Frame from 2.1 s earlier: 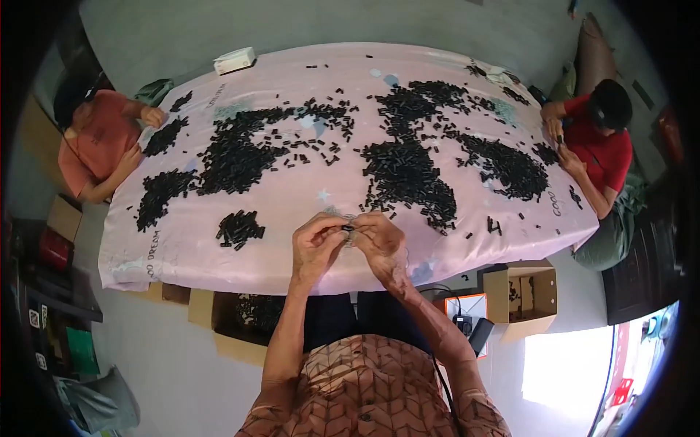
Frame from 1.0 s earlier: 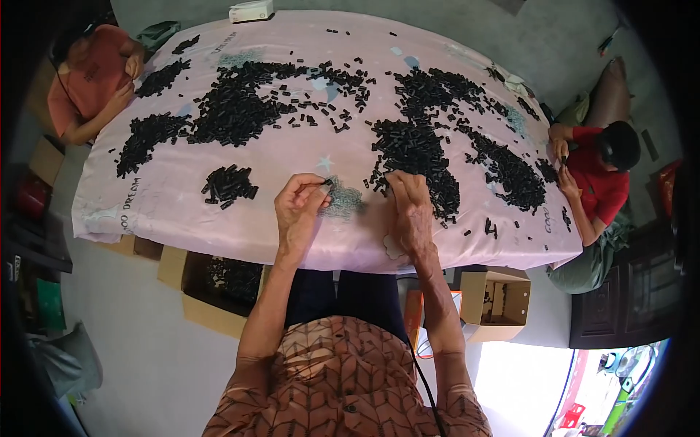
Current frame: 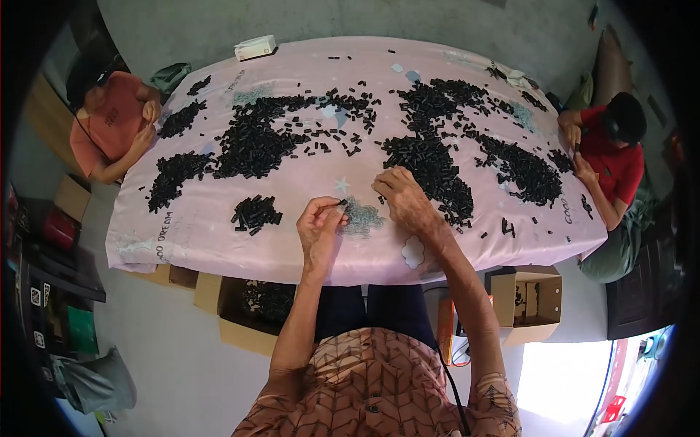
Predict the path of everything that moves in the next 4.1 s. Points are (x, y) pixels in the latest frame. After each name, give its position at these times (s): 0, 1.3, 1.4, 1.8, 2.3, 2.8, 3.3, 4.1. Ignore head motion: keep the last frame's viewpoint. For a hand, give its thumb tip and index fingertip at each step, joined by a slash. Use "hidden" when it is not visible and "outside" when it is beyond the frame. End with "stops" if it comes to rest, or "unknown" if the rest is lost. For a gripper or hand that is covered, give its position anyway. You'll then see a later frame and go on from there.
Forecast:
right hand: (391, 196)/(376, 185) (401, 221)/(400, 215) (408, 223)/(406, 217) (437, 220)/(435, 216) (458, 197)/(453, 187) (435, 188)/(434, 158) (403, 184)/(393, 160) (405, 203)/(404, 199)

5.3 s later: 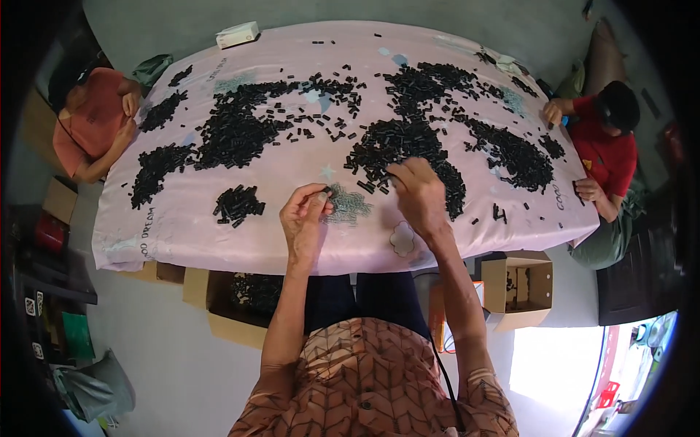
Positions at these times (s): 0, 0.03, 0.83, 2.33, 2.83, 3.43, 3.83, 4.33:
left hand: (324, 195)/(326, 185) (324, 195)/(326, 186) (327, 195)/(330, 185) (325, 195)/(327, 186) (327, 198)/(331, 186) (337, 205)/(332, 186) (330, 196)/(333, 186) (330, 195)/(332, 186)
right hand: (401, 179)/(393, 172) (413, 183)/(405, 176) (476, 230)/(487, 214) (454, 192)/(455, 187) (404, 182)/(399, 176) (377, 186)/(369, 177) (377, 182)/(374, 177) (372, 232)/(365, 228)

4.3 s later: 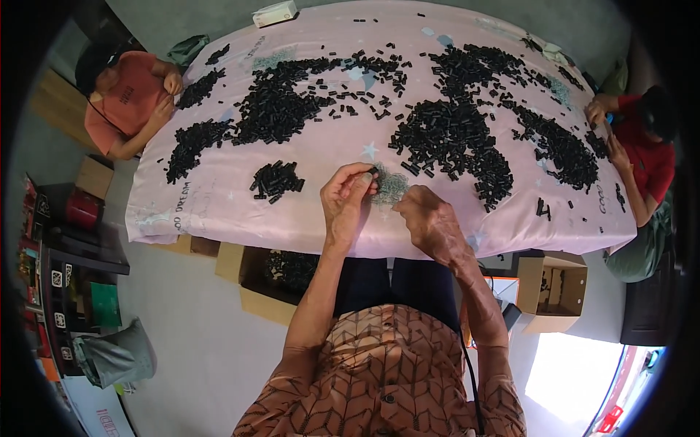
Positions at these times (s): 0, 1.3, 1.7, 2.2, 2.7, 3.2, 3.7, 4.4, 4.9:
small black plastic clip piece: (373, 170) (371, 195) (370, 196) (370, 198) (376, 201) (369, 199) stops
left hand: (368, 176)/(370, 166) (367, 204)/(366, 189) (365, 203)/(367, 191) (364, 203)/(366, 193) (371, 210)/(371, 196) (362, 206)/(364, 195) (353, 201)/(356, 192) (358, 202)/(361, 190) (360, 203)/(362, 192)
right hand: (410, 216)/(403, 211) (400, 219)/(404, 220) (406, 219)/(406, 217) (399, 222)/(399, 219) (393, 207)/(394, 202) (381, 204)/(380, 199) (449, 189)/(450, 183) (441, 171)/(441, 165) (439, 170)/(439, 168)

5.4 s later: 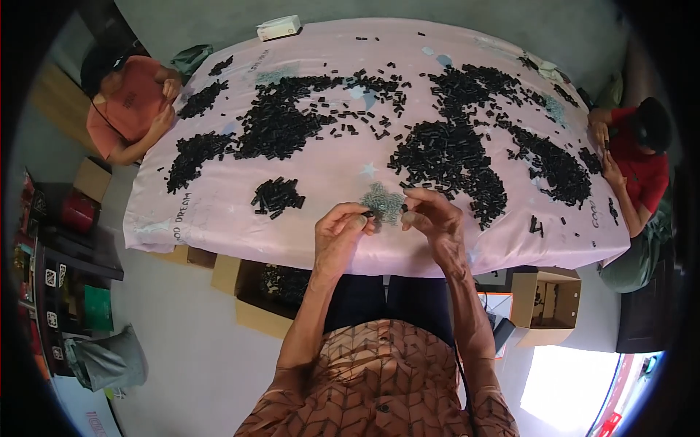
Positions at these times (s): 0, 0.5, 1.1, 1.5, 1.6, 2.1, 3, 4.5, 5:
small black plastic clip piece: (369, 214) (361, 226) (364, 240) (367, 244) (367, 244) (370, 246) (373, 255) (373, 268) (374, 270)
small black plastic clip piece: (405, 208) (384, 232) (381, 244) (382, 245) (381, 245) (377, 246) (379, 256) (374, 269) (376, 271)
left hand: (362, 220)/(364, 209) (353, 232)/(356, 220) (358, 247)/(360, 234) (363, 254)/(363, 237) (364, 254)/(364, 237) (367, 254)/(368, 240) (367, 259)/(371, 249) (368, 277)/(368, 253) (367, 271)/(371, 246)
right hand: (405, 217)/(404, 200) (388, 236)/(385, 224) (381, 251)/(380, 241) (382, 253)/(382, 244) (382, 253)/(382, 245) (387, 254)/(385, 246) (389, 262)/(386, 254) (363, 290)/(374, 253) (362, 287)/(370, 258)

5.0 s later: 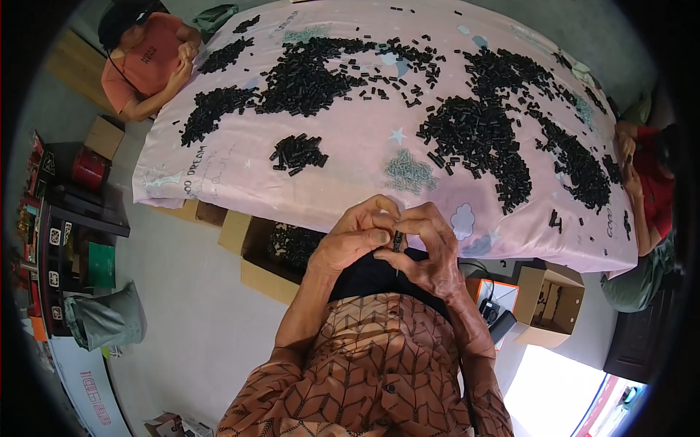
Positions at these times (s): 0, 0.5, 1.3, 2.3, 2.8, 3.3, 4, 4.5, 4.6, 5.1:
small black plastic clip piece: hidden hidden hidden hidden hidden hidden (356, 169) (362, 174) (363, 174) (384, 185)
left hand: (389, 239)/(396, 214) (393, 239)/(397, 213) (387, 222)/(403, 221) (285, 159)/(284, 149) (367, 153)/(369, 149) (423, 154)/(430, 151) (359, 176)/(359, 165) (361, 179)/(361, 168) (363, 181)/(363, 166) (382, 195)/(381, 178)
right hand: (381, 256)/(396, 225) (381, 252)/(397, 226) (390, 249)/(405, 234) (473, 199)/(481, 189) (472, 199)/(473, 195) (473, 199)/(474, 195) (431, 205)/(429, 199) (421, 206)/(424, 202) (422, 206)/(426, 203) (428, 208)/(431, 202)

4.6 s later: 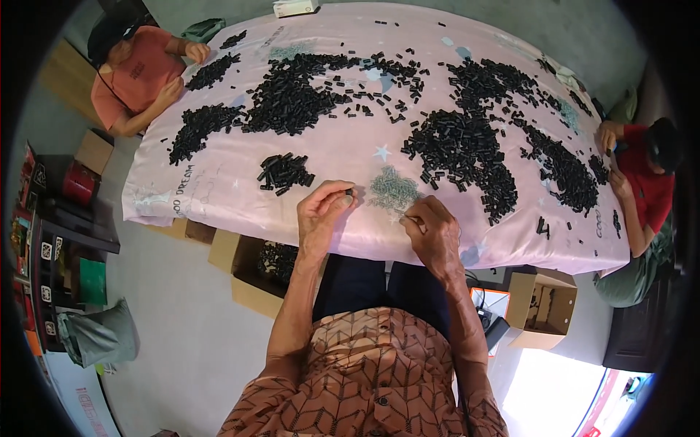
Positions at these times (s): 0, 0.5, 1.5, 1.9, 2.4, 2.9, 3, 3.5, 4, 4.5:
small black plastic clip piece: (349, 192) (370, 202) (387, 228) (387, 227) (364, 195) (361, 187) (361, 186) (396, 220) (397, 232) (395, 234)
small black plastic clip piece: hidden hidden hidden hidden hidden (434, 185) (435, 185) (420, 219) (411, 239) (410, 238)
left hand: (349, 199)/(349, 184) (369, 212)/(367, 195) (375, 228)/(377, 220) (378, 229)/(381, 222) (353, 200)/(356, 189) (351, 190)/(357, 180) (351, 190)/(357, 180) (384, 224)/(392, 213) (389, 240)/(393, 224) (388, 242)/(392, 228)
right hand: (408, 221)/(412, 218) (414, 223)/(417, 217) (402, 233)/(405, 226) (398, 235)/(398, 228) (452, 201)/(452, 193) (445, 181)/(442, 178) (445, 180)/(442, 176) (424, 225)/(423, 216) (413, 246)/(415, 237) (411, 249)/(416, 236)

